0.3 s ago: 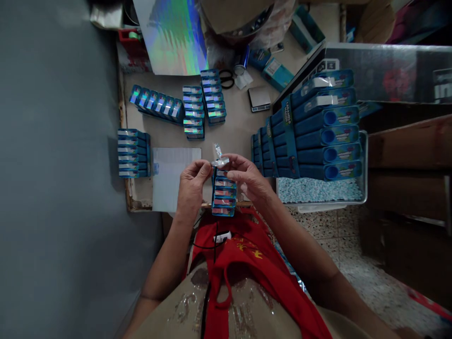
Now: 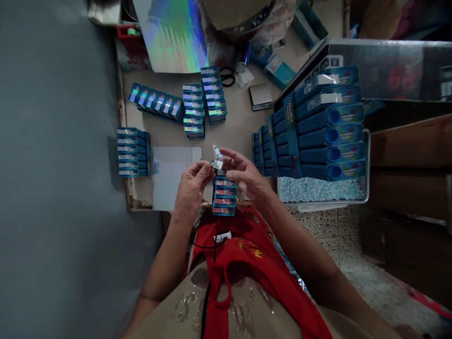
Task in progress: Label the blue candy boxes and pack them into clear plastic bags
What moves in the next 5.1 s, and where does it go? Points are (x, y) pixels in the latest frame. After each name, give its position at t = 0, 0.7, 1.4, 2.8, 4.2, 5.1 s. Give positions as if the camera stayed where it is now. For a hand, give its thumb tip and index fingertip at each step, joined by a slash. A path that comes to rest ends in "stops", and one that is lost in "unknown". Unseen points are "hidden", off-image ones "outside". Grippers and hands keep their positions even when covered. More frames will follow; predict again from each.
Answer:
holographic label strip: (218, 165) (213, 168) (212, 169) (230, 174) (229, 174) (226, 171)
holographic label strip: (217, 153) (211, 155) (210, 156) (228, 166) hidden (232, 155)
left hand: (211, 164)/(208, 169) (205, 167)/(204, 170) (207, 169)/(206, 172) (205, 166)/(202, 176) (233, 174)/(227, 172) (225, 173)/(217, 167)
right hand: (224, 176)/(221, 152) (216, 178)/(221, 175) (211, 178)/(215, 175) (235, 179)/(237, 181) (234, 182)/(232, 185) (226, 175)/(228, 168)

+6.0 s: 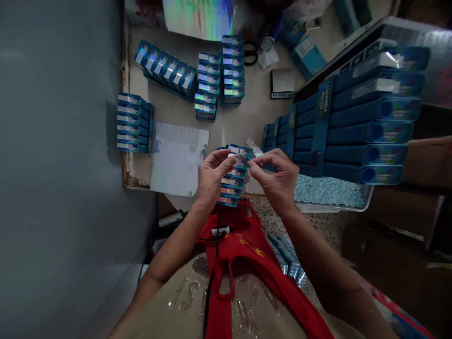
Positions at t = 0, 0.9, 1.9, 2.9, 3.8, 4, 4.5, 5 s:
holographic label strip: (239, 157) (240, 155) (391, 103) (376, 97) (442, 80) stops
holographic label strip: (254, 147) (256, 145) hidden (437, 72) outside outside (447, 59) outside
left hand: (236, 159)/(230, 153) (232, 155)/(227, 151) (375, 96)/(381, 76) (365, 89)/(340, 95) outside outside/(447, 55) outside/(425, 53) outside/(404, 63)
right hand: (251, 161)/(253, 167) (253, 156)/(254, 162) (440, 90)/(434, 103) (396, 92)/(425, 95) (419, 93)/outside (419, 97)/outside (395, 105)/outside outside

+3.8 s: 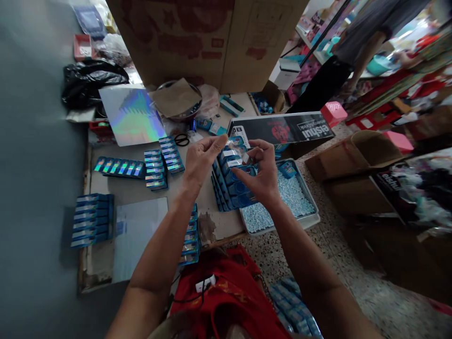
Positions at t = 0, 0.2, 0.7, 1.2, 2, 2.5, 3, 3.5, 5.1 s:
holographic label strip: (244, 153) (239, 157) (226, 158) (221, 154) (218, 165) (214, 165) (231, 169) (234, 174) (234, 176)
left hand: (227, 136)/(225, 144) (233, 150)/(230, 154) (225, 147)/(221, 156) (224, 154)/(216, 161) (224, 173)/(219, 167) (212, 167)/(209, 174) (226, 167)/(221, 181) (231, 172)/(224, 186) (221, 164)/(217, 172)
right hand: (233, 167)/(248, 144) (231, 170)/(246, 148) (223, 177)/(238, 154) (231, 159)/(225, 153) (225, 157)/(226, 159) (226, 159)/(228, 162) (243, 165)/(244, 167) (246, 170)/(246, 174) (247, 156)/(251, 153)

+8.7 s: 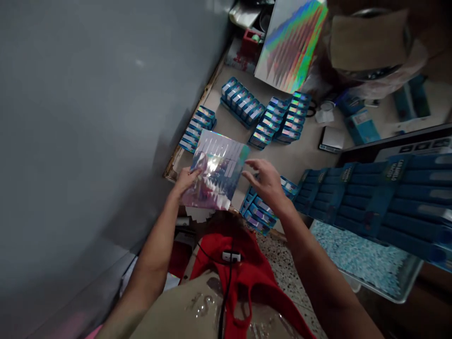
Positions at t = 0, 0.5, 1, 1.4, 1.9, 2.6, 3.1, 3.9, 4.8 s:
holographic sticker sheet: (215, 170) (204, 171) (241, 177) (243, 172) (238, 165) (235, 159) stops
holographic label strip: hidden hidden hidden hidden (262, 162) (398, 215) outside (451, 226) (451, 226)
holographic label strip: hidden hidden hidden hidden hidden (431, 268) outside outside outside
left hand: (202, 170)/(199, 176) (180, 176)/(178, 176) (251, 143)/(248, 144) (258, 136)/(257, 140) (253, 124)/(252, 129) (399, 208)/(369, 207) outside/(437, 217) (422, 197)/(384, 193) outside/(421, 241)
right hand: (243, 172)/(244, 163) (236, 152)/(243, 140) (258, 161)/(265, 150) (267, 145)/(263, 129) (265, 165)/(265, 169) (439, 226)/(427, 239) outside outside outside

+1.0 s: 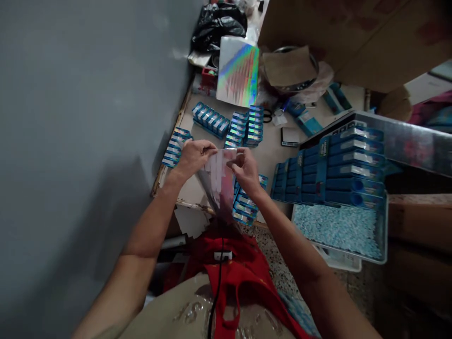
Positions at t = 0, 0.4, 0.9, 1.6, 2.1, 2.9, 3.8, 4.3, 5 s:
holographic sticker sheet: (220, 181) (222, 176) (218, 172) (214, 168) (214, 168) (214, 168) (214, 168) (214, 168) (211, 174)
holographic label strip: hidden hidden (229, 163) (322, 179) (363, 175) (363, 181) stops
holographic label strip: hidden hidden hidden (341, 207) (381, 201) (403, 195) (378, 190) (361, 197) (363, 199)
left hand: (218, 150)/(218, 152) (223, 144)/(224, 147) (219, 136)/(220, 140) (320, 174)/(307, 179) (371, 169)/(349, 176) (340, 164)/(321, 168) (366, 186)/(345, 195) (348, 196)/(331, 203) (214, 167)/(197, 148)
right hand: (227, 163)/(232, 154) (231, 149)/(226, 138) (232, 165)/(234, 168) (341, 179)/(340, 190) (376, 171)/(377, 181) (415, 166)/(423, 178) (388, 185)/(404, 182) (370, 190)/(389, 191) (264, 208)/(258, 204)

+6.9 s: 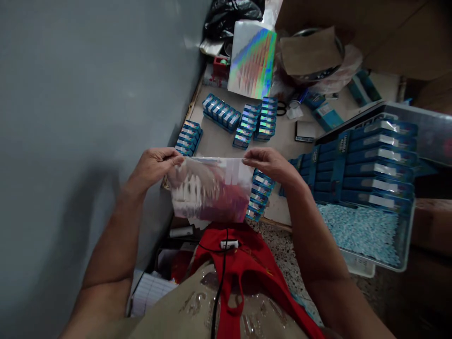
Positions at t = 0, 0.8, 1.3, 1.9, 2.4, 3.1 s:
holographic sticker sheet: (210, 189) (263, 198) (271, 190) (267, 189) (272, 185) (292, 177)
holographic label strip: hidden hidden hidden hidden (241, 167) (345, 194)
left hand: (186, 159)/(184, 164) (265, 161)/(255, 167) (252, 161)/(246, 163) (251, 162)/(245, 164) (250, 161)/(242, 164) (301, 164)/(294, 158)
right hand: (240, 162)/(241, 165) (269, 164)/(276, 172) (273, 160)/(279, 164) (261, 157)/(259, 155) (243, 174)/(239, 166) (366, 197)/(358, 204)

